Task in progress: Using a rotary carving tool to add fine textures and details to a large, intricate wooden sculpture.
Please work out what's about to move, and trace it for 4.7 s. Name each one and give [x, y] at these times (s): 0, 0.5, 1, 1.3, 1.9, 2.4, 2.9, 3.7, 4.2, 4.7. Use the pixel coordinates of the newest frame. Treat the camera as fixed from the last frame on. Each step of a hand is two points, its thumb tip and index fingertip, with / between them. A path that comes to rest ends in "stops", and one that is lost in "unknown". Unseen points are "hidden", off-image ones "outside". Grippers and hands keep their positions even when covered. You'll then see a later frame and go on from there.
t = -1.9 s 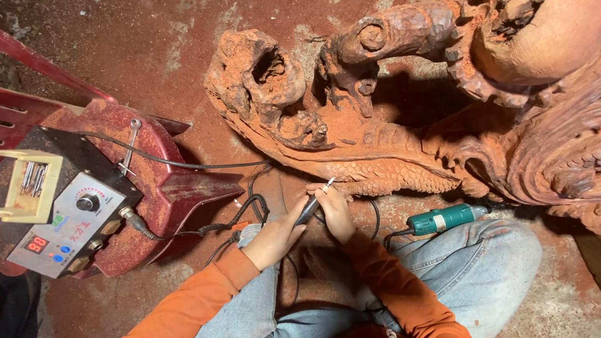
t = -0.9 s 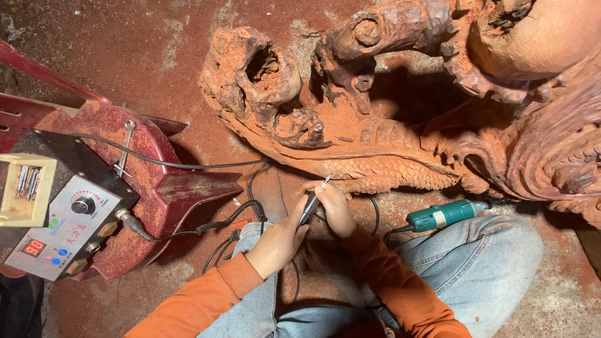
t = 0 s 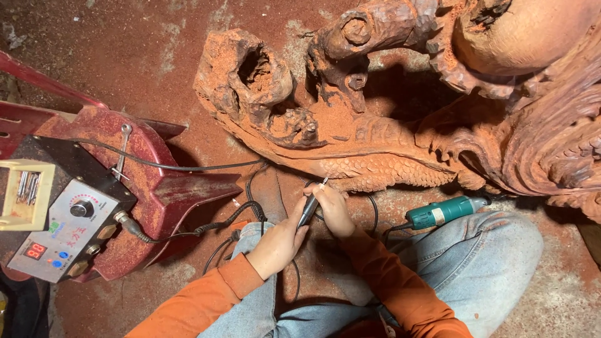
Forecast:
black pen-style rotary carving tool: [308, 209] [309, 209] [305, 205] [304, 204] [303, 198] [303, 195] [303, 195] [308, 208] [313, 207] [324, 206]
left hand: [306, 228]/[304, 196] [304, 227]/[306, 196] [299, 221]/[305, 194] [298, 219]/[304, 193] [295, 210]/[305, 185] [293, 207]/[306, 182] [292, 207]/[303, 183] [303, 228]/[306, 194] [306, 227]/[310, 194] [319, 223]/[319, 193]
right hand: [316, 190]/[303, 192] [318, 188]/[305, 191] [316, 185]/[308, 191] [315, 183]/[306, 190] [318, 179]/[315, 185] [316, 178]/[313, 177] [318, 180]/[308, 179] [319, 187]/[305, 190] [323, 184]/[309, 188] [327, 181]/[321, 188]

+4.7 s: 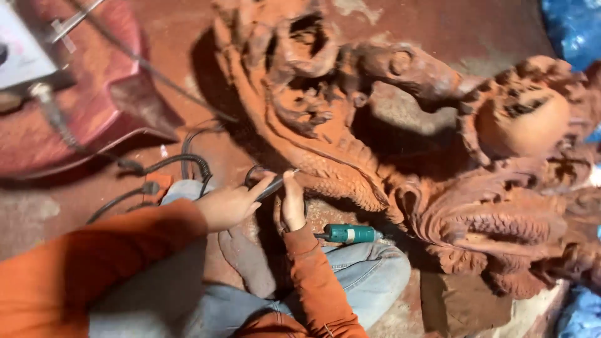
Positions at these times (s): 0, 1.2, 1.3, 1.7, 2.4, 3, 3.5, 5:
black pen-style rotary carving tool: [269, 190] [265, 182] [266, 184] [268, 180] stops
left hand: [255, 204]/[268, 176] [252, 198]/[268, 165] [255, 198]/[270, 165] [258, 192]/[273, 165] [258, 192]/[270, 165] [257, 190]/[267, 162] [260, 190]/[269, 163] [255, 186]/[271, 161]
right hand: [286, 168]/[274, 172] [288, 168]/[277, 177] [284, 163]/[271, 175] [285, 160]/[272, 165] [289, 163]/[270, 161] [287, 159]/[268, 159] [290, 158]/[271, 158] [291, 162]/[273, 159]

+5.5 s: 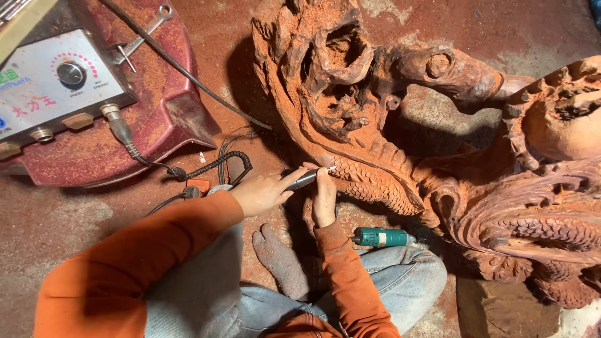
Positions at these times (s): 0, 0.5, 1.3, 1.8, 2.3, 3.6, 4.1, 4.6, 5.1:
right hand: [325, 169]/[307, 164] [319, 160]/[299, 158] [322, 159]/[303, 158] [324, 161]/[306, 159] [324, 161]/[306, 159] [313, 170]/[297, 158] [314, 174]/[299, 160] [313, 171]/[300, 160] [315, 168]/[305, 159]

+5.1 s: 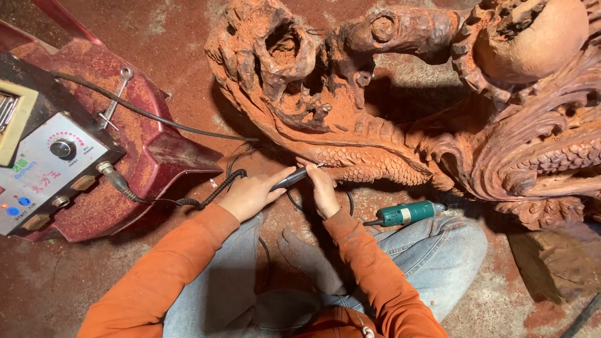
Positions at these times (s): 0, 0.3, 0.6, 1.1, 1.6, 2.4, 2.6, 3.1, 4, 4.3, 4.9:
black pen-style rotary carving tool: [289, 180] [288, 181] [287, 182] [287, 182] [287, 181] [287, 182] [288, 183] [289, 185] [290, 192] stops
left hand: [282, 192]/[293, 168] [280, 194]/[290, 171] [280, 194]/[290, 170] [279, 195]/[289, 170] [281, 195]/[290, 169] [278, 192]/[290, 170] [281, 195]/[292, 171] [281, 194]/[292, 169] [283, 209]/[289, 180] stops
right hand: [310, 165]/[301, 158] [303, 166]/[297, 160] [304, 167]/[297, 163] [303, 167]/[294, 163] [304, 167]/[297, 170] [307, 169]/[294, 164] [308, 169]/[296, 164] [306, 171]/[293, 167] stops

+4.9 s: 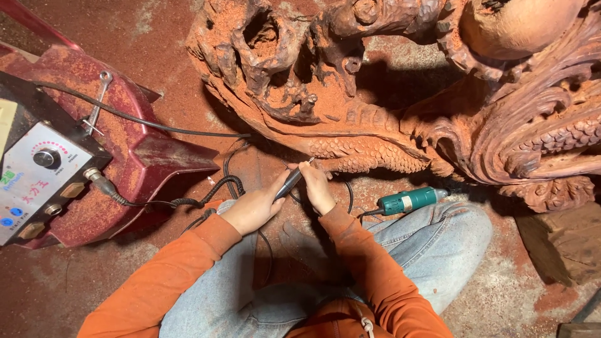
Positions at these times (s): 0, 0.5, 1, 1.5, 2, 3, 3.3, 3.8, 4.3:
left hand: [280, 201]/[288, 170] [280, 201]/[288, 171] [275, 198]/[285, 173] [283, 194]/[292, 169] [283, 194]/[291, 167] [277, 188]/[290, 162] [276, 187]/[287, 165] [280, 199]/[286, 173] [280, 198]/[286, 171]
right hand: [304, 162]/[289, 164] [304, 162]/[291, 167] [300, 162]/[295, 170] [313, 164]/[296, 163] [315, 162]/[299, 166] [312, 161]/[302, 164] [309, 164]/[293, 162] stops

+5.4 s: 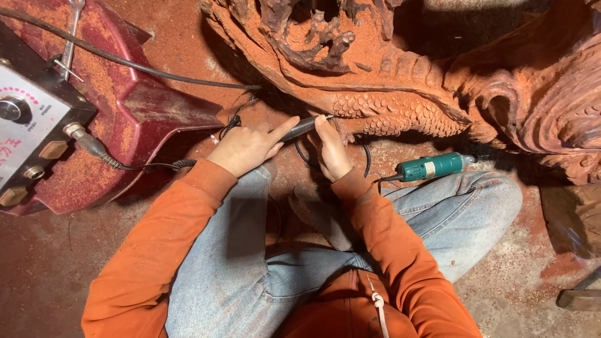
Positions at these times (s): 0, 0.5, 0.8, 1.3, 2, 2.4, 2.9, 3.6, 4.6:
left hand: [278, 142]/[295, 115] [276, 143]/[293, 116] [278, 146]/[291, 120] [281, 153]/[291, 123] [285, 156]/[293, 122] [290, 156]/[296, 122] [288, 154]/[296, 121] [283, 157]/[291, 123] [288, 152]/[295, 115]

